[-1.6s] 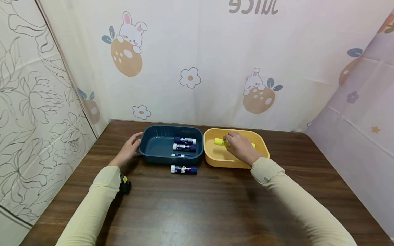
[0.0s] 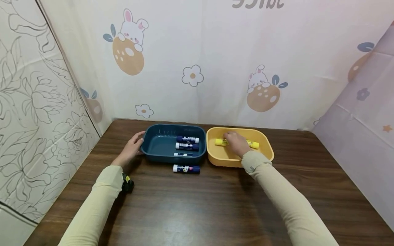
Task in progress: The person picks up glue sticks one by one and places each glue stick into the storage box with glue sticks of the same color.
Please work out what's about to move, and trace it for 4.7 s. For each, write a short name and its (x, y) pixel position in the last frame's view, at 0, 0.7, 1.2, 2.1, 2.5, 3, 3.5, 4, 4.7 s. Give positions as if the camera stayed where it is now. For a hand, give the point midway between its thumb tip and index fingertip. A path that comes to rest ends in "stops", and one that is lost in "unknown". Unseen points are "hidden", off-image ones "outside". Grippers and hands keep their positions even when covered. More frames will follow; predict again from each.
dark blue glue stick: (187, 169) (187, 169) (187, 169) (187, 169) (186, 169) (186, 169) (185, 173) (185, 170) (188, 148)
right hand: (232, 142) (231, 140) (210, 156) (195, 173) (193, 171) (194, 171) (193, 174) (192, 171) (196, 148)

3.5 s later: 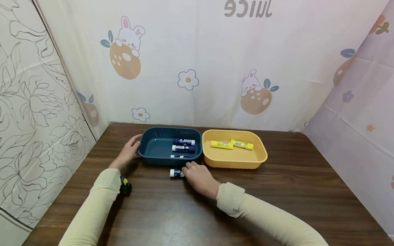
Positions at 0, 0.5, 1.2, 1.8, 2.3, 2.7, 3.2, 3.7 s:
dark blue glue stick: (182, 174) (182, 171) (184, 149) stops
right hand: (190, 174) (189, 172) (193, 149) (192, 148) (191, 150) stops

